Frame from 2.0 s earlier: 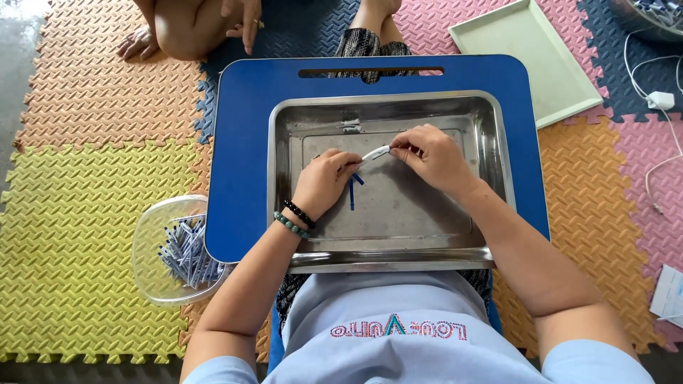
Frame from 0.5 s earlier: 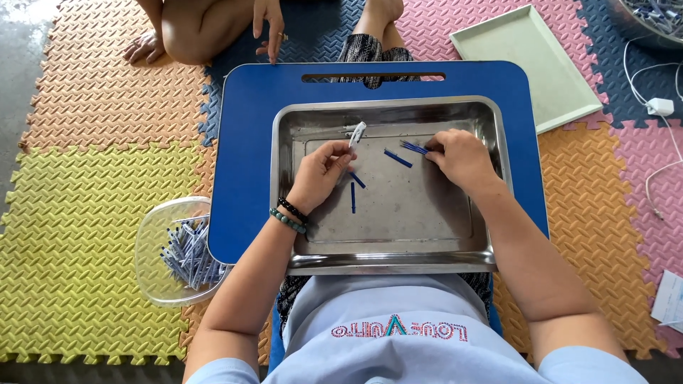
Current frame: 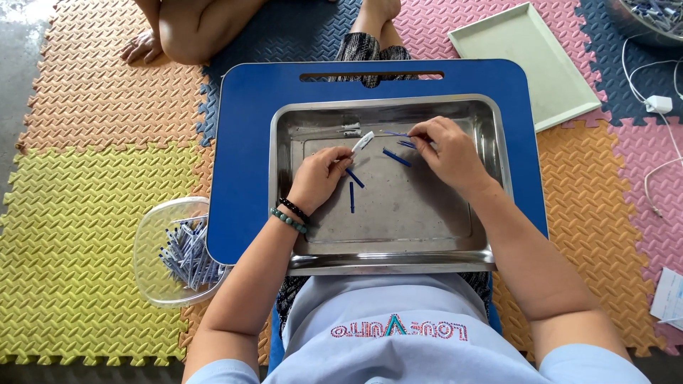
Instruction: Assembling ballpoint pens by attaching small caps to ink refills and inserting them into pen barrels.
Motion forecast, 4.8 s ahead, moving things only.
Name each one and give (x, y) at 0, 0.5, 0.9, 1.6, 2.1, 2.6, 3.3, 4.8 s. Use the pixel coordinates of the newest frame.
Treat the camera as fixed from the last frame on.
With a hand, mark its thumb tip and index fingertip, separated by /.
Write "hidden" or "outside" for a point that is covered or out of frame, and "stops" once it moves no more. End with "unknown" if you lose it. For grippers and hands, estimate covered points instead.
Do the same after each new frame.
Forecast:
clear pen barrel with white grip: (361, 144) (370, 154) (361, 144) (363, 146) (368, 151) (371, 156) (370, 157) (375, 161)
short blue pen tube: (397, 158) (397, 158) (397, 158) (442, 102) (395, 140) (393, 147) (395, 150) hidden
thin blue ink refill: (399, 134) (402, 139) (375, 128) hidden hidden hidden hidden hidden
left hand: (347, 160)/(351, 154) (353, 166)/(358, 160) (351, 161)/(357, 153) (349, 164)/(354, 155) (351, 167)/(357, 158) (353, 167)/(359, 159) (351, 166)/(357, 161) (356, 168)/(362, 164)
right hand: (415, 139)/(413, 135) (411, 133)/(407, 130) (405, 137)/(406, 124) (446, 113)/(445, 103) (400, 142)/(399, 135) (398, 141)/(399, 140) (401, 145)/(405, 146) (393, 156)/(392, 155)

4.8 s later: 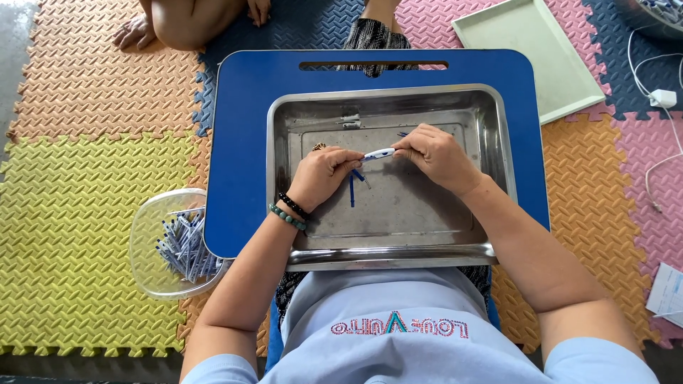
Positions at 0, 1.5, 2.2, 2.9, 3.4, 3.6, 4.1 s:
clear pen barrel with white grip: (349, 118) (348, 147) (358, 144) (365, 152) stops
left hand: (356, 162)/(363, 158) (337, 152)/(342, 132) (352, 156)/(354, 146) (355, 160)/(358, 151) (355, 163)/(359, 154) stops
right hand: (393, 151)/(393, 149) (359, 144)/(361, 141) (393, 147)/(394, 143) (383, 144)/(382, 142) (381, 147)/(379, 140) stops

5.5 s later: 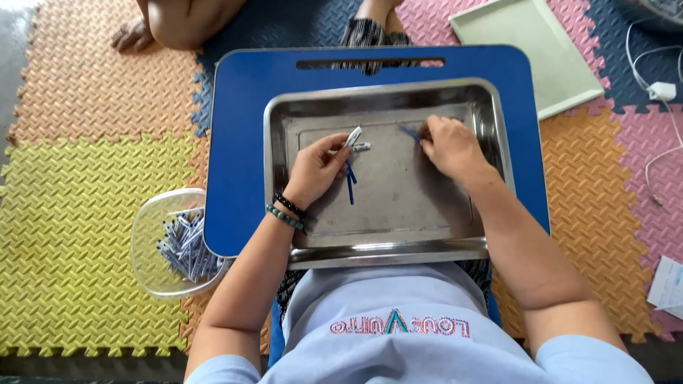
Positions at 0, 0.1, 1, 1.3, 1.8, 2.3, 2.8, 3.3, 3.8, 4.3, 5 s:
clear pen barrel with white grip: (352, 138) (354, 140) (350, 139) (326, 121) (339, 134) (352, 145) (360, 149) (363, 150) stops
short blue pen tube: (351, 173) (351, 173) (351, 173) (351, 173) (349, 170) (377, 146) (376, 140) (379, 143) hidden hidden hidden
thin blue ink refill: (413, 133) (412, 131) (369, 118) hidden hidden hidden hidden hidden hidden hidden hidden
left hand: (346, 152)/(349, 138) (347, 155)/(350, 141) (342, 151)/(348, 139) (323, 133)/(327, 121) (338, 147)/(338, 132) (345, 156)/(349, 143) (349, 160)/(355, 148) (350, 160)/(357, 146) (354, 160)/(357, 146) (350, 158)/(354, 152) (351, 158)/(354, 152)
right hand: (424, 144)/(431, 137) (420, 136)/(420, 129) (351, 120)/(350, 108) (350, 163)/(357, 157) (360, 173)/(365, 168) (388, 152)/(390, 146) (383, 133)/(384, 134) (388, 138)/(392, 139) (381, 141)/(385, 147) (385, 144)/(387, 147) (384, 138)/(392, 152)

